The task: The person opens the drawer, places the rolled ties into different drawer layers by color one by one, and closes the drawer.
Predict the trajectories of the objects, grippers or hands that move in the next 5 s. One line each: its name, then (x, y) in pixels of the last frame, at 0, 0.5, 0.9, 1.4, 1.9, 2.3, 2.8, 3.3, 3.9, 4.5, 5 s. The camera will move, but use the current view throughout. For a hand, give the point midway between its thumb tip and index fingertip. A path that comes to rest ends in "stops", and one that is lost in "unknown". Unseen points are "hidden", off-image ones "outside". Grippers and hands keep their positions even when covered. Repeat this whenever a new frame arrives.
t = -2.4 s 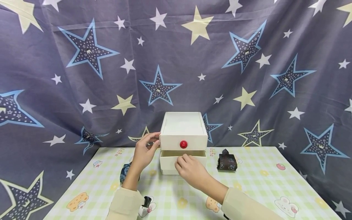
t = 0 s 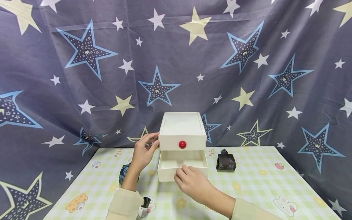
white drawer with red knob: (183, 167) (183, 169) (183, 170) (183, 171) (183, 172) stops
right hand: (173, 175) (174, 176) (174, 178) (174, 181) (173, 184) (174, 186) (173, 188) (178, 186) (194, 168) (212, 155) (217, 157)

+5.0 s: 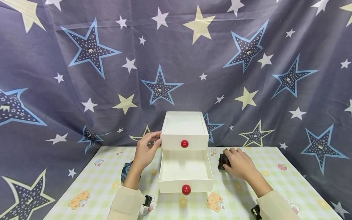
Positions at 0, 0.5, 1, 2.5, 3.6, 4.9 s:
dark brown rolled tie: (226, 161) (226, 161) (226, 161) (226, 159) (227, 146) (217, 141)
right hand: (219, 157) (219, 162) (220, 159) (218, 158) (218, 146) (210, 140)

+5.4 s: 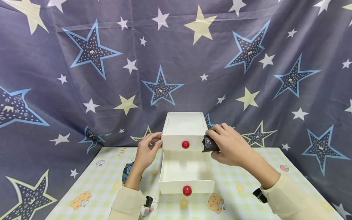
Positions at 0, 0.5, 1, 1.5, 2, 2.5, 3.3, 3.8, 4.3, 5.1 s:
dark brown rolled tie: (212, 143) (204, 147) (195, 153) (189, 161) (188, 165) stops
right hand: (206, 142) (199, 146) (189, 152) (183, 159) (181, 165) (183, 167) (183, 168) (185, 167) (183, 170) (177, 187)

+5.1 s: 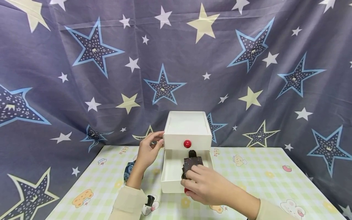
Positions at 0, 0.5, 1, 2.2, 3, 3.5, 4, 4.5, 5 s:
white drawer with red knob: (189, 174) (189, 174) (189, 174) (188, 172) (189, 170) (188, 168) (188, 166) stops
right hand: (179, 187) (178, 190) (179, 192) (179, 185) (179, 181) (178, 176) (179, 174) (179, 171) (179, 168)

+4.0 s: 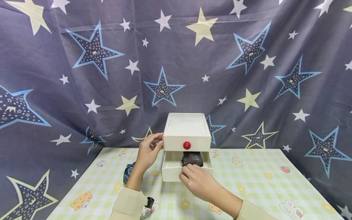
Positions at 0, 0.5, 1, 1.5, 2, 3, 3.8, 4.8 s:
white drawer with red knob: (188, 167) (187, 166) (187, 165) (187, 164) (187, 163) (187, 160) stops
right hand: (179, 175) (179, 172) (179, 169) (178, 167) (179, 165) (179, 160) stops

